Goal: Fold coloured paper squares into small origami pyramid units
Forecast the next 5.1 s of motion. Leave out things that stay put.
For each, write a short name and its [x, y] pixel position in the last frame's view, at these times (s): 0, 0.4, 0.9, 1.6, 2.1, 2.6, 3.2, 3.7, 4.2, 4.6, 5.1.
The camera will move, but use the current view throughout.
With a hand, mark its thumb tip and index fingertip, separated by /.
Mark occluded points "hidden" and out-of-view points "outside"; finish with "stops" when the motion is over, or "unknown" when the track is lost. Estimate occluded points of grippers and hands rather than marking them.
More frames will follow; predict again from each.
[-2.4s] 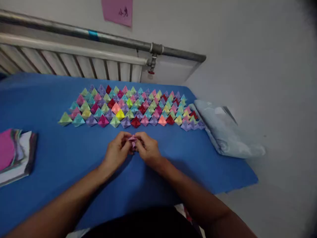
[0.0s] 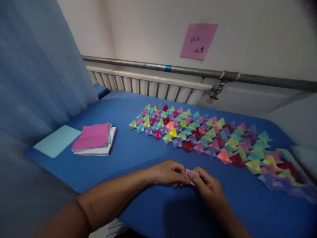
small pink folded origami paper: [192, 176] [190, 170] [187, 173] [188, 173] [184, 184] [186, 202] [185, 202] stops
left hand: [191, 182]/[184, 181] [190, 174]/[181, 175] [190, 173]/[182, 183] [192, 172]/[181, 181] [193, 181]/[179, 182] [176, 202]/[185, 204] [184, 209]/[183, 202] [184, 205]/[185, 201] [186, 200]/[180, 198] [185, 195]/[178, 197] [185, 196]/[178, 198]
right hand: [186, 170]/[192, 183] [187, 169]/[186, 177] [185, 178]/[188, 182] [186, 176]/[194, 181] [187, 182]/[188, 180] [188, 206]/[182, 202] [187, 210]/[182, 201] [190, 207]/[186, 204] [191, 201]/[189, 206] [189, 198]/[191, 207] [188, 195]/[191, 204]

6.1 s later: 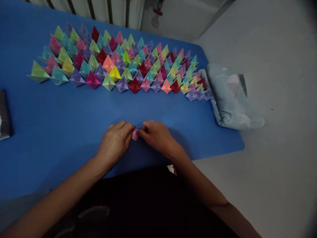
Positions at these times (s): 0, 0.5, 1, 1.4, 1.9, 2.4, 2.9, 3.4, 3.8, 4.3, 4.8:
left hand: [133, 130]/[134, 133] [126, 141]/[133, 133] [126, 143]/[133, 134] [124, 143]/[131, 136] [123, 142]/[132, 137] [123, 142]/[132, 136] [132, 138]/[130, 137] [128, 133]/[131, 133] [138, 134]/[128, 130] [136, 134]/[138, 133] [135, 143]/[137, 139]
right hand: [138, 130]/[143, 135] [137, 129]/[143, 134] [135, 130]/[140, 136] [135, 131]/[142, 137] [131, 132]/[140, 137] [133, 132]/[142, 136] [140, 132]/[147, 135] [148, 122]/[155, 128] [141, 132]/[146, 124] [139, 133]/[137, 136] [139, 139]/[135, 134]

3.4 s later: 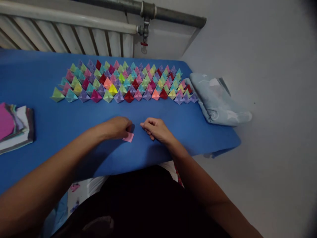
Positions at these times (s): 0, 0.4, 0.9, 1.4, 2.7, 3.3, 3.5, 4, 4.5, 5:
small pink folded origami paper: [128, 137] [130, 128] [130, 130] [131, 136] [130, 135] [132, 134] [134, 135] [132, 134] [129, 135] [128, 135]
left hand: [124, 134]/[127, 134] [130, 130]/[123, 128] [129, 132]/[131, 131] [130, 140]/[132, 138] [129, 132]/[126, 137] [129, 132]/[126, 136] [131, 133]/[131, 136] [128, 138]/[133, 137] [127, 138]/[129, 137] [123, 140]/[128, 139]
right hand: [140, 122]/[147, 127] [133, 129]/[138, 124] [133, 131]/[132, 134] [135, 139]/[131, 135] [134, 131]/[136, 136] [136, 132]/[136, 135] [136, 132]/[136, 135] [138, 132]/[136, 134] [132, 133]/[132, 135] [132, 133]/[132, 135]

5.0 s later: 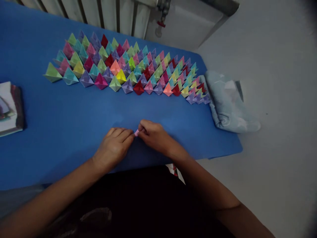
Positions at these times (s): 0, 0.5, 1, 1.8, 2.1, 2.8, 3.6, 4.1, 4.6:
small pink folded origami paper: [137, 133] [136, 133] [138, 131] [140, 133] [141, 139] [144, 115] [137, 105] [136, 104] [136, 100]
left hand: [132, 138]/[136, 136] [130, 141]/[136, 136] [129, 142]/[136, 136] [129, 141]/[136, 136] [130, 136]/[133, 133] [141, 114]/[140, 116] [136, 101]/[138, 105] [132, 99]/[133, 103] [137, 102]/[134, 97]
right hand: [141, 130]/[141, 133] [138, 132]/[140, 132] [143, 131]/[144, 132] [147, 133]/[148, 133] [151, 133]/[152, 133] [152, 113]/[151, 114] [137, 104]/[137, 104] [138, 103]/[138, 105] [141, 102]/[139, 104]

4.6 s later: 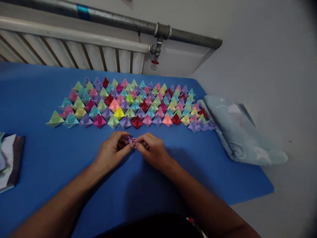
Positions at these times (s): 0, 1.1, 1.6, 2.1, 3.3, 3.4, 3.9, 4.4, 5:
small pink folded origami paper: [132, 141] [131, 147] [130, 150] [131, 151] [127, 141] [128, 144] [130, 151] stops
left hand: [133, 144]/[130, 136] [130, 146]/[135, 136] [130, 146]/[133, 147] [133, 147]/[133, 145] [128, 141]/[128, 134] [125, 139]/[126, 131] [129, 147]/[134, 144] [130, 144]/[132, 143] [129, 143]/[132, 144]

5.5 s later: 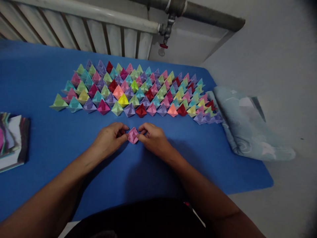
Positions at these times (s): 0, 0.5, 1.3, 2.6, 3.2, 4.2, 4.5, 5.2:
small pink folded origami paper: [133, 136] [133, 137] [135, 141] [135, 141] [135, 141] [135, 141] [135, 141] [136, 147]
left hand: [130, 134]/[129, 130] [133, 135]/[129, 136] [128, 133]/[128, 132] [128, 140]/[127, 130] [129, 140]/[125, 139] [129, 149]/[125, 138] [125, 140]/[124, 132] [134, 143]/[130, 145]
right hand: [139, 134]/[138, 132] [135, 133]/[136, 130] [142, 132]/[142, 129] [149, 133]/[135, 126] [145, 133]/[139, 131] [146, 137]/[131, 126] [150, 135]/[137, 129] [138, 139]/[134, 141]

